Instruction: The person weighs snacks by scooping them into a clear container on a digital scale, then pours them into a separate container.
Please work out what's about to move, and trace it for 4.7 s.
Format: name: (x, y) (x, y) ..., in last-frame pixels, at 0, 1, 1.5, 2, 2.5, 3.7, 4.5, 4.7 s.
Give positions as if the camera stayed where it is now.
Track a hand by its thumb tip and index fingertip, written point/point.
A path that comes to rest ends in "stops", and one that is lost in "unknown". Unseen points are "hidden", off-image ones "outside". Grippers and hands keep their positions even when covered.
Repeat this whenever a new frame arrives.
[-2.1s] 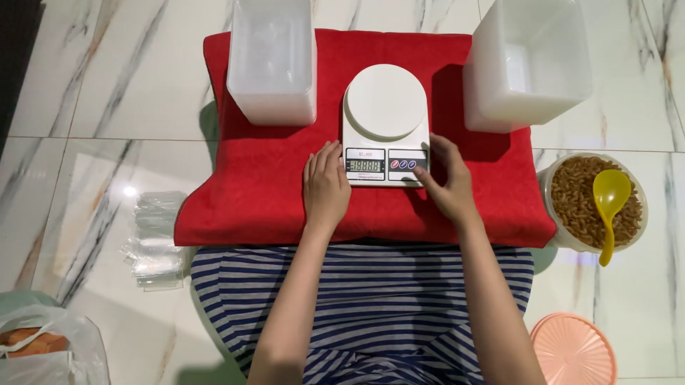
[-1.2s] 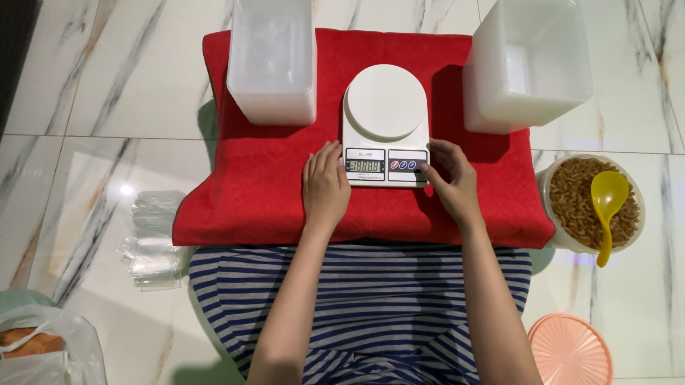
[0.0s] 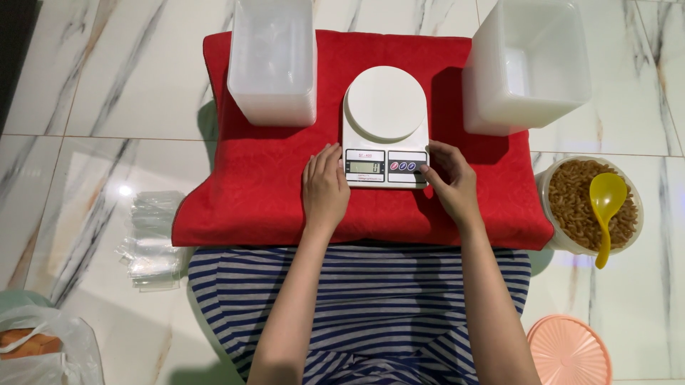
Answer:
white digital kitchen scale: (385, 127) (385, 127) (385, 127) (387, 129) (384, 136) (382, 98) (379, 107) (379, 107)
left hand: (339, 165)/(341, 151) (340, 164)/(342, 152) (342, 162)/(343, 148) (350, 163)/(346, 149) (353, 180)/(345, 159) (367, 159)/(342, 123) stops
right hand: (417, 168)/(427, 144) (415, 171)/(428, 146) (411, 175)/(424, 140) (402, 195)/(428, 138) (400, 206)/(430, 145) (400, 158)/(426, 106) (394, 161)/(404, 133) (391, 163)/(395, 138)

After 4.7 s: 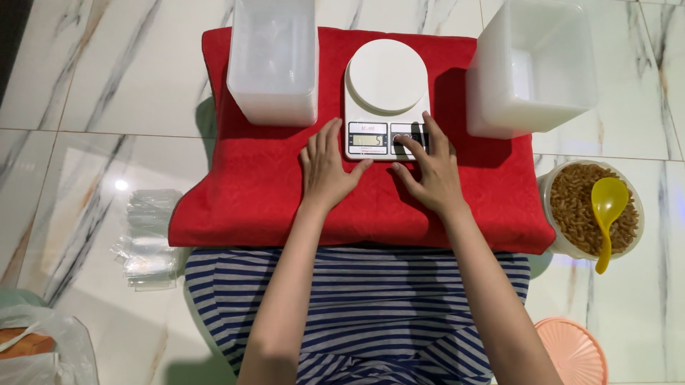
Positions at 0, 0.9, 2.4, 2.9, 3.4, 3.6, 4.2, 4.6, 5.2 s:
clear rectangular plastic container: (546, 51) (546, 51) (546, 51) (543, 54) (553, 50) (570, 47) (412, 50) (399, 60) (395, 65)
left hand: (370, 164)/(340, 121) (366, 161)/(342, 118) (363, 177)/(338, 137) (343, 159)/(324, 134) (338, 156)/(324, 135) stops
right hand: (393, 164)/(398, 138) (410, 151)/(412, 138) (418, 162)/(432, 145) (507, 89)/(516, 118) (495, 78)/(518, 106) (539, 59)/(528, 69) (459, 81)/(461, 84) (429, 89)/(431, 91) (436, 113)/(440, 83)

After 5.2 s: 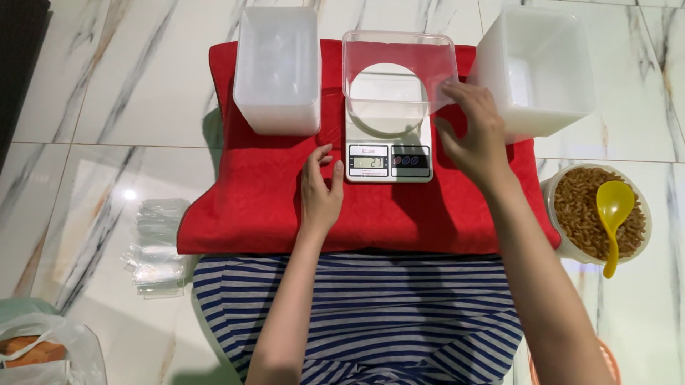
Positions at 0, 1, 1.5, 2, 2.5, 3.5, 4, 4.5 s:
yellow plastic spoon: (614, 215) (620, 217) (656, 213) (636, 233) (605, 219) (641, 184) (452, 69) (438, 57)
left hand: (340, 163)/(329, 148) (336, 167)/(332, 153) (338, 168)/(334, 154) (338, 169)/(334, 155) (339, 169)/(333, 155) (328, 165)/(327, 151) (308, 160)/(312, 154) (307, 159)/(311, 154)
right hand: (439, 120)/(443, 91) (629, 238)/(642, 243) (643, 256)/(657, 252) (627, 263)/(632, 265) (600, 236)/(596, 241) (671, 222)/(658, 225) (492, 91)/(479, 100) (483, 91)/(475, 94)

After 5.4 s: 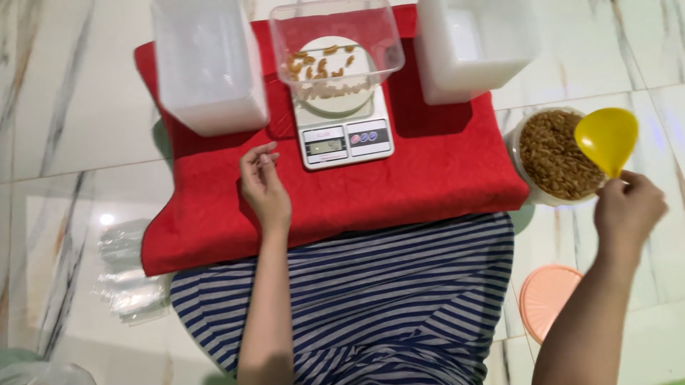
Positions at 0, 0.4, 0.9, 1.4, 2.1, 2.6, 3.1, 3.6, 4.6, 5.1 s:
yellow plastic spoon: (608, 143) (601, 163) (576, 171) (588, 158) (409, 24) (392, 13) (460, 80) (573, 124) (591, 175) (594, 116)
right hand: (618, 183)/(617, 172) (596, 195)/(606, 195) (579, 193)/(574, 197) (604, 188)/(601, 187) (474, 58)/(473, 75) (425, 46)/(434, 57) (492, 128)/(474, 118) (591, 170)/(578, 167) (602, 210)/(595, 219) (627, 159)/(614, 153)

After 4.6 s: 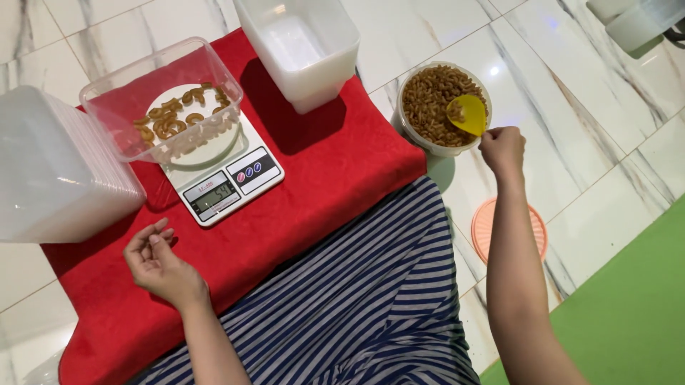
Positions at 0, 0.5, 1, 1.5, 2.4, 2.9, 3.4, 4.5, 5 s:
clear rectangular plastic container: (163, 101) (163, 101) (163, 101) (163, 101) (163, 101) (163, 101) (163, 101) (204, 118) (264, 209)
yellow plastic spoon: (470, 117) (424, 76) (157, 82) (131, 68) (347, 60) (465, 103) (455, 112) (430, 133) (430, 133)
left hand: (152, 238)/(151, 230) (148, 236)/(149, 230) (148, 235)/(151, 229) (144, 235)/(149, 228) (148, 235)/(150, 227) (155, 231)/(155, 226) (155, 233)/(156, 227) (225, 206)/(175, 188) (181, 219)/(159, 200)
right hand: (491, 143)/(488, 154) (471, 101)/(462, 98) (283, 67)/(291, 78) (216, 64)/(224, 50) (400, 100)/(392, 86) (477, 129)/(472, 121) (463, 137)/(466, 132) (252, 125)/(262, 118) (312, 222)/(313, 220)

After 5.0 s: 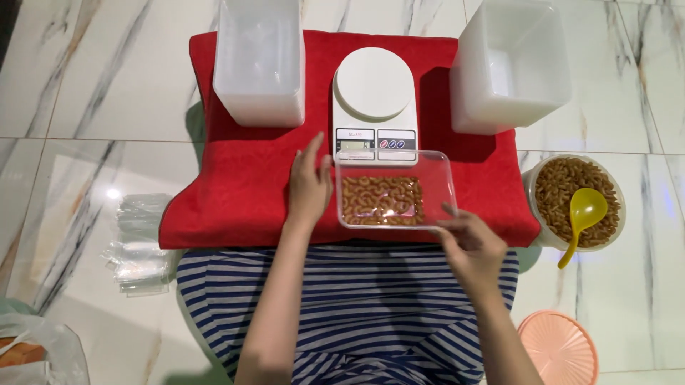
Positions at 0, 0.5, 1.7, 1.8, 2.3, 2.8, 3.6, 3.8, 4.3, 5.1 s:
clear rectangular plastic lid: (257, 44) (257, 44) (263, 44) (267, 13) (388, 175) (396, 203) (390, 182) (389, 181) (388, 183) (382, 180)
left hand: (326, 158)/(321, 134) (304, 157)/(305, 146) (290, 160)/(291, 152) (290, 163)/(290, 152) (309, 134)/(327, 142) (340, 200)/(330, 199) (346, 200)/(330, 192) (341, 167)/(327, 175) (335, 169)/(334, 172) (334, 192)/(329, 196)
right hand: (432, 225)/(436, 224) (388, 192)/(387, 169) (311, 56)/(302, 57) (332, 42)/(320, 42) (459, 172)/(461, 168) (453, 159)/(461, 146) (440, 156)/(444, 144) (439, 159)/(443, 146) (438, 166)/(436, 146) (428, 157)/(428, 140)

